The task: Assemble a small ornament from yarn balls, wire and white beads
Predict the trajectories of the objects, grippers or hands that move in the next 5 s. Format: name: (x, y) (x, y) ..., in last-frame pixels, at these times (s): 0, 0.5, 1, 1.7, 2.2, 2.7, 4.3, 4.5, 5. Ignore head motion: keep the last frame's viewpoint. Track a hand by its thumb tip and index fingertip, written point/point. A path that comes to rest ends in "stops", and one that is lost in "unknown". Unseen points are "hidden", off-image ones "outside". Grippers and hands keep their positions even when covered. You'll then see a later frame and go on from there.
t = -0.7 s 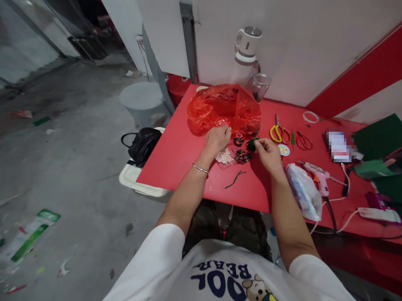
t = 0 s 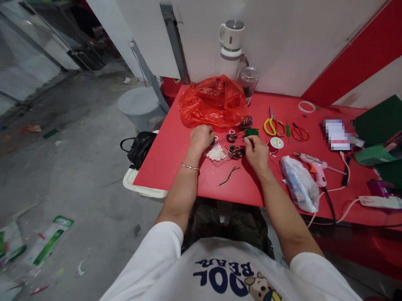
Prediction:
red plastic bag: (213, 103) (213, 103) (213, 103) (213, 103) (213, 103) (213, 103) (213, 117) (212, 117) (214, 121)
clear packet of white beads: (217, 154) (221, 160) (226, 158) (227, 161) (228, 151) (217, 105) (218, 138) (217, 139) (214, 135)
thin red wire: (244, 138) (236, 144) (236, 143) (242, 140) (244, 138) (245, 137) (229, 143) (225, 143) (229, 145)
left hand: (213, 134)/(214, 137) (221, 154)/(221, 152) (224, 162)/(224, 151) (219, 165)/(228, 154) (222, 151)/(225, 146) (212, 109)/(212, 106) (212, 143)/(215, 132) (212, 142)/(213, 136) (211, 135)/(206, 129)
right hand: (246, 139)/(244, 140) (238, 144)/(235, 145) (238, 143)/(236, 144) (244, 141)/(243, 141) (248, 138)/(245, 139) (247, 138)/(244, 139) (229, 145)/(227, 143) (226, 146)/(226, 144) (229, 148)/(231, 149)

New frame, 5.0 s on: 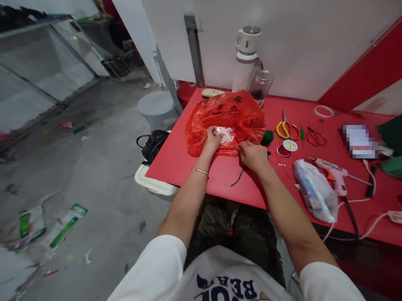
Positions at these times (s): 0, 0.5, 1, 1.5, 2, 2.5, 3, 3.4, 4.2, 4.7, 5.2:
clear packet of white beads: (225, 134) (222, 133) (220, 131) (223, 134) (221, 132) (220, 133) (218, 131) stops
left hand: (222, 134)/(217, 129) (223, 133)/(217, 127) (222, 135)/(218, 133) (228, 139)/(219, 136) (223, 136)/(219, 131) (222, 140)/(221, 133) (224, 139)/(218, 131) (225, 138)/(217, 129) (223, 133)/(215, 129) (223, 131)/(224, 129) (230, 145)/(232, 147)

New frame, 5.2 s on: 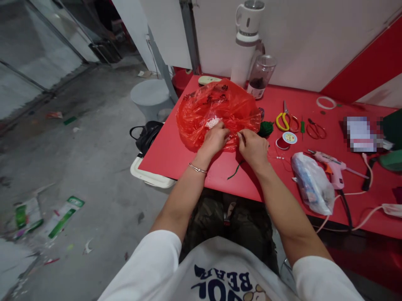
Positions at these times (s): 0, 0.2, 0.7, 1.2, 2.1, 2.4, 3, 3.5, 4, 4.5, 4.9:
left hand: (228, 137)/(229, 139) (223, 137)/(227, 139) (221, 136)/(226, 137) (218, 137)/(224, 138) (219, 136)/(225, 137) (220, 136)/(225, 138) (224, 128)/(221, 122) (225, 128)/(222, 123) (225, 129)/(222, 122) (226, 126)/(223, 122) (226, 124)/(222, 123)

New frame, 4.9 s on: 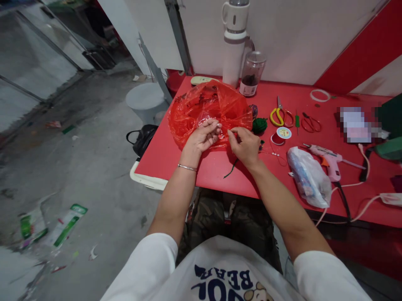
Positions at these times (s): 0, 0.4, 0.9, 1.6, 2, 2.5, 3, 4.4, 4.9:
left hand: (219, 123)/(215, 122) (220, 124)/(216, 122) (224, 126)/(219, 124) (227, 126)/(220, 130) (222, 129)/(219, 133) (221, 137)/(222, 138) unknown

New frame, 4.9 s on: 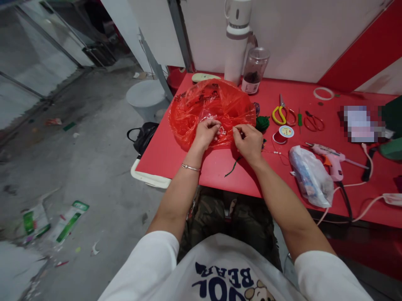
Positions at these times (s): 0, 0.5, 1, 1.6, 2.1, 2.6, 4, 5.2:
left hand: (221, 127)/(221, 125) (223, 134)/(224, 136) (222, 128)/(221, 127) (222, 125)/(222, 122) (223, 125)/(222, 122) (225, 125)/(224, 122) (224, 130)/(223, 130) (226, 125)/(222, 125)

